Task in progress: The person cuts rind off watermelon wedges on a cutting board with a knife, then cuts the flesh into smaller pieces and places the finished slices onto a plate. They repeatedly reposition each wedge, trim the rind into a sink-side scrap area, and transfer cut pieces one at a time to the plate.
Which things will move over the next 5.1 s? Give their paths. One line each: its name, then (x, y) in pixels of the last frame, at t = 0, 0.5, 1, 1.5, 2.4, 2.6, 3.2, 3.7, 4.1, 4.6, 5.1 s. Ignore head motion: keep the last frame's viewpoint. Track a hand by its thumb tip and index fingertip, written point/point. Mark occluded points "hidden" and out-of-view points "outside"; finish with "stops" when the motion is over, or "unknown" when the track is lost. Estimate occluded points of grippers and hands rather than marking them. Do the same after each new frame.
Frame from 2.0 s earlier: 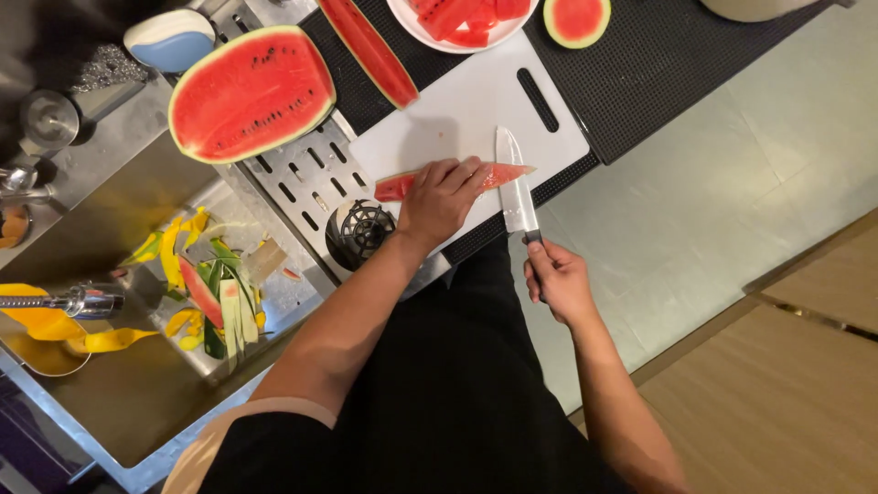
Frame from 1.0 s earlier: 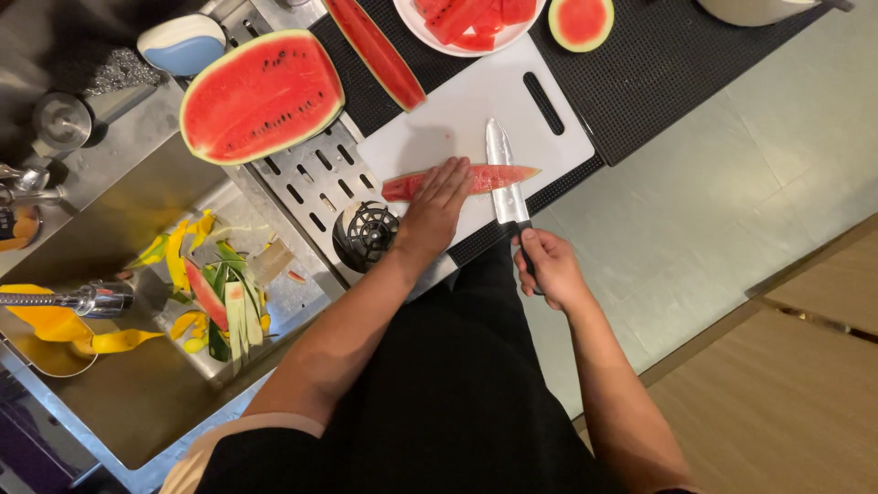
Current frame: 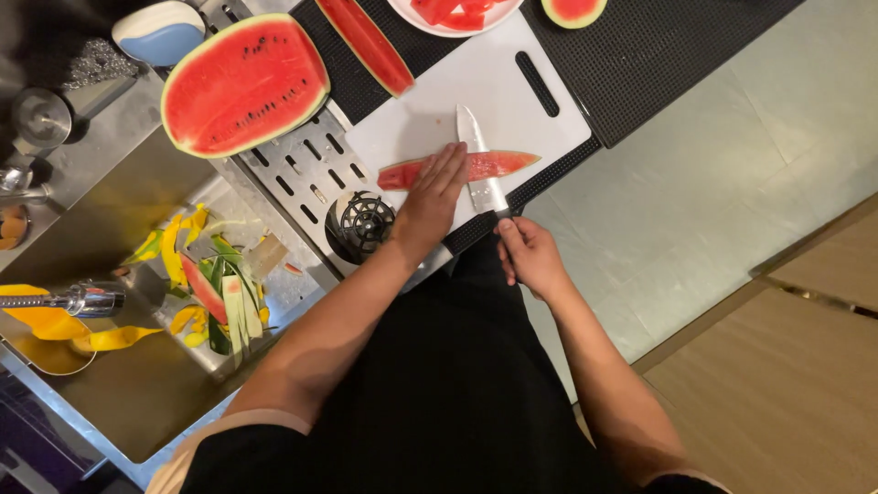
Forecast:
kitchen knife with black handle: (484, 184) (487, 171) (477, 178) (477, 182) (461, 196) (452, 189) (455, 200) (461, 199) (466, 198) (501, 208) (563, 202)
red watermelon flesh slice: hidden hidden hidden hidden hidden hidden hidden hidden (477, 141) (443, 40) outside
left hand: (446, 188)/(464, 155) (453, 207)/(458, 170) (449, 208)/(461, 170) (418, 191)/(414, 166) (421, 189)/(417, 165) (422, 189)/(418, 166) (423, 189)/(417, 168) (424, 192)/(417, 165) (480, 168)/(470, 122) (457, 61)/(454, 39) (479, 147)/(467, 97)
right hand: (503, 222)/(495, 236) (501, 208)/(495, 224) (489, 217)/(483, 232) (493, 224)/(485, 234) (478, 231)/(474, 245) (468, 228)/(464, 240) (479, 235)/(473, 247) (482, 227)/(491, 252) (483, 225)/(500, 231) (525, 251)/(538, 257) (576, 254)/(568, 260)

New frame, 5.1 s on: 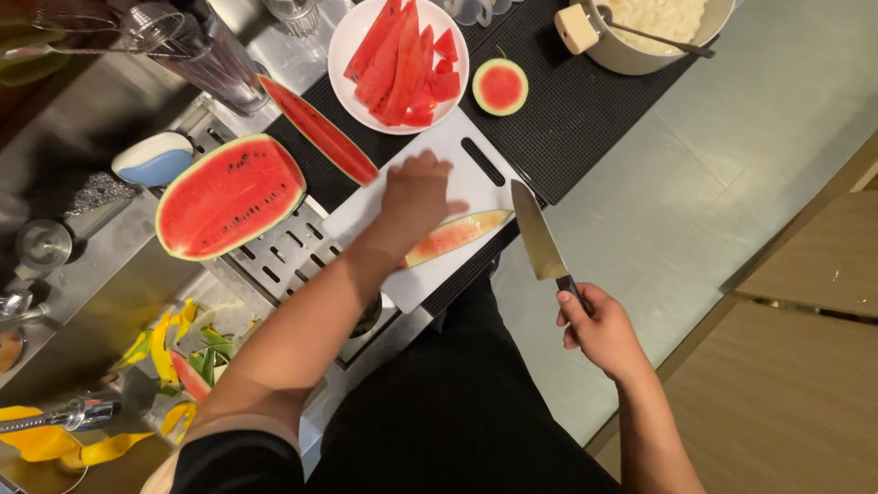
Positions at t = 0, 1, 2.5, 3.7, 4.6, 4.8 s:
kitchen knife with black handle: (543, 250) (521, 265) (513, 258) (498, 249) (495, 254) (495, 255)
watermelon wedge rind with red tip: (447, 237) (415, 226) (417, 227) stops
left hand: (463, 210)/(448, 170) (468, 248)/(482, 221) (480, 260)/(487, 222) (480, 259)/(479, 216) (460, 259)/(461, 218) (461, 257)/(462, 217)
right hand: (563, 294)/(557, 301) (530, 290)/(523, 291) (524, 276)/(514, 286) (504, 267)/(501, 287) (508, 288)/(494, 288) (507, 287)/(495, 296)

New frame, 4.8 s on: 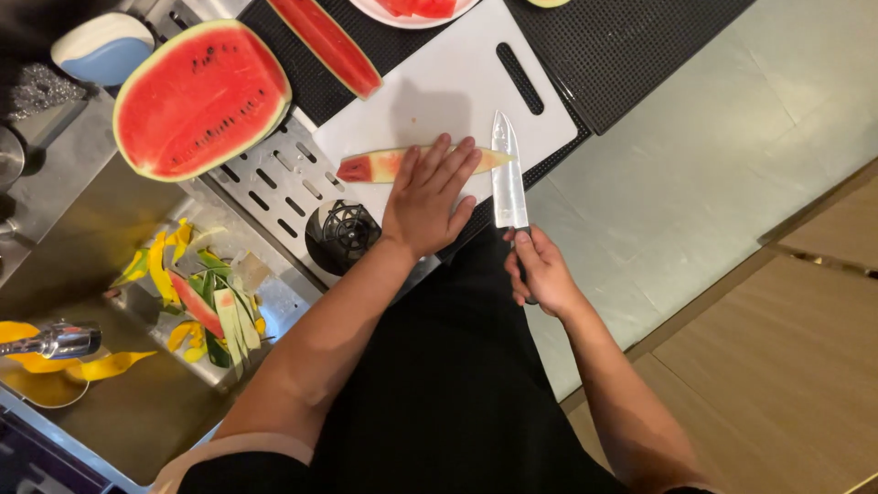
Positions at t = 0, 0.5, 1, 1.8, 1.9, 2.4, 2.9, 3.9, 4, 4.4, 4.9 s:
kitchen knife with black handle: (509, 195) (501, 192) (489, 183) (481, 202) (476, 196) (476, 189) (477, 182) (476, 191) (478, 186) (469, 174) (465, 193)
watermelon wedge rind with red tip: (425, 163) (423, 159) (424, 160) (424, 167) (423, 164) (427, 168) (439, 161) (447, 160) (453, 156) stops
left hand: (470, 198)/(473, 150) (472, 200)/(472, 148) (472, 198)/(472, 146) (457, 202)/(449, 152) (457, 205)/(451, 153) (462, 204)/(448, 151) (460, 206)/(445, 150) (468, 204)/(451, 145) (464, 205)/(443, 149) stops
right hand: (520, 233)/(506, 241) (513, 229)/(505, 245) (495, 221)/(492, 236) (494, 236)/(491, 257) (488, 230)/(487, 250) (501, 225)/(490, 239) (494, 218)/(488, 236) (498, 227)/(485, 240) (498, 224)/(486, 234) (487, 210)/(482, 233) (483, 226)/(481, 248)

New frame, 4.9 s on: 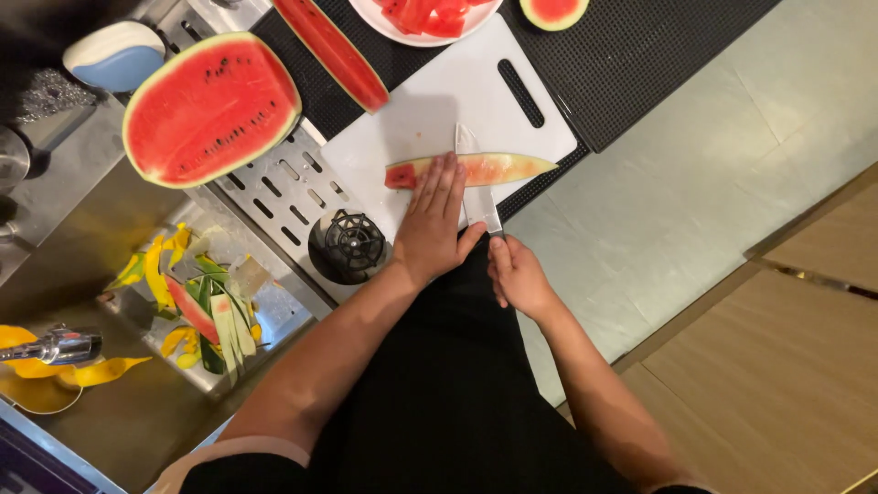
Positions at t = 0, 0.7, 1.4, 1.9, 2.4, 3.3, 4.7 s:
left hand: (483, 223)/(457, 162) (424, 194)/(424, 170) (430, 191)/(433, 166) (432, 205)/(427, 177) (437, 204)/(429, 176) (427, 214)/(422, 189) (425, 201)/(417, 181)
right hand: (494, 237)/(491, 259) (494, 232)/(490, 254) (484, 228)/(481, 251) (499, 239)/(497, 256) (502, 234)/(495, 256) (494, 239)/(487, 259) (507, 249)/(494, 263)

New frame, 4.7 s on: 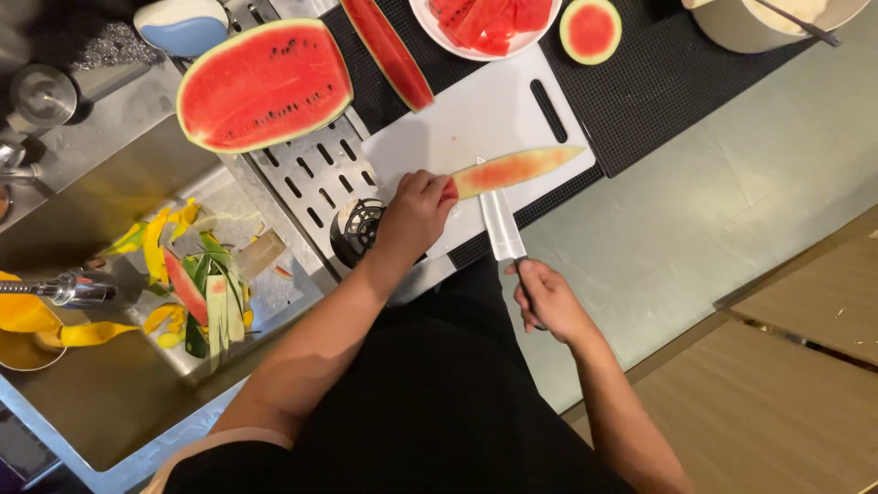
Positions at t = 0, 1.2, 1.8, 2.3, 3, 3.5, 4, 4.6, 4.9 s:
kitchen knife with black handle: (502, 231) (470, 213) (555, 203) (599, 235) (584, 203) (560, 170) (591, 179) (623, 253) (619, 237)
watermelon wedge rind with red tip: (505, 172) (498, 165) (503, 173) (503, 173) (503, 173) (503, 173) (503, 173) (493, 182) (478, 167)
thin pink-white watermelon pith strip: hidden hidden (528, 154) (524, 136) (261, 267) (213, 302) (203, 314) stops
left hand: (455, 206)/(451, 185) (453, 201)/(449, 179) (508, 186)/(494, 138) (494, 150)/(492, 137) (242, 310)/(233, 276) (199, 347)/(190, 325) (232, 283)/(230, 277) (476, 193)/(472, 178) (473, 184)/(460, 176)
right hand: (524, 263)/(508, 276) (483, 257)/(487, 236) (551, 261)/(557, 243) (590, 285)/(589, 268) (580, 254)/(574, 260) (559, 227)/(556, 217) (581, 234)/(578, 222) (606, 293)/(600, 283) (604, 282)/(599, 271)

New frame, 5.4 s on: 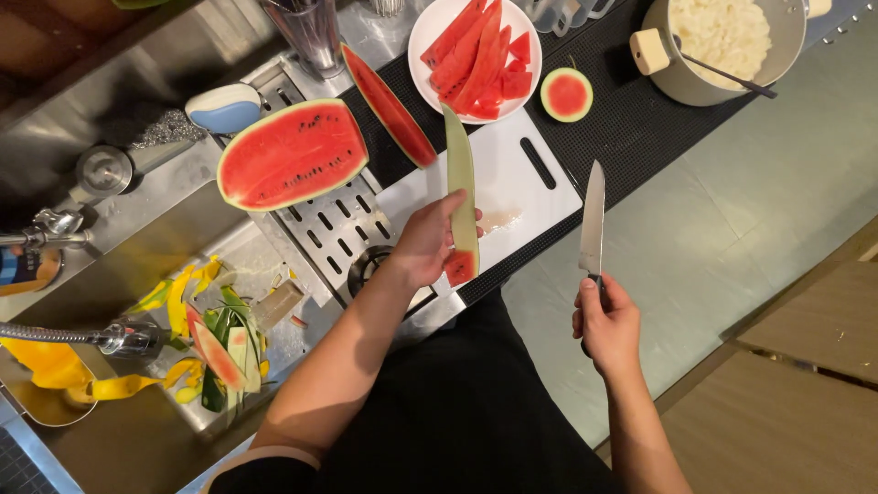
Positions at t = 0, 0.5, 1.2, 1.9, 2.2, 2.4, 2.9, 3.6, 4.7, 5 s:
kitchen knife with black handle: (591, 237) (587, 236) (589, 242) (602, 251) (620, 239) (630, 209) (595, 151) (539, 178) (497, 205) (499, 202)
watermelon wedge rind with red tip: (460, 196) (468, 195) (475, 192) (491, 217) (486, 214) (496, 224) (519, 214) (490, 208) stops
left hand: (461, 193)/(473, 201) (466, 204)/(470, 200) (462, 219)/(464, 195) (476, 204)/(480, 206) (488, 192)/(488, 196) (479, 205)/(476, 211) (486, 212)/(469, 185) (446, 209)/(421, 199) (476, 217)/(424, 194) (480, 213)/(421, 197)
right hand: (586, 281)/(582, 273) (585, 279)/(576, 275) (583, 282)/(577, 271) (594, 289)/(590, 280) (614, 278)/(606, 272) (631, 248)/(622, 253) (624, 175)/(625, 178) (574, 187)/(579, 180) (548, 205)/(540, 198) (546, 205)/(538, 197)

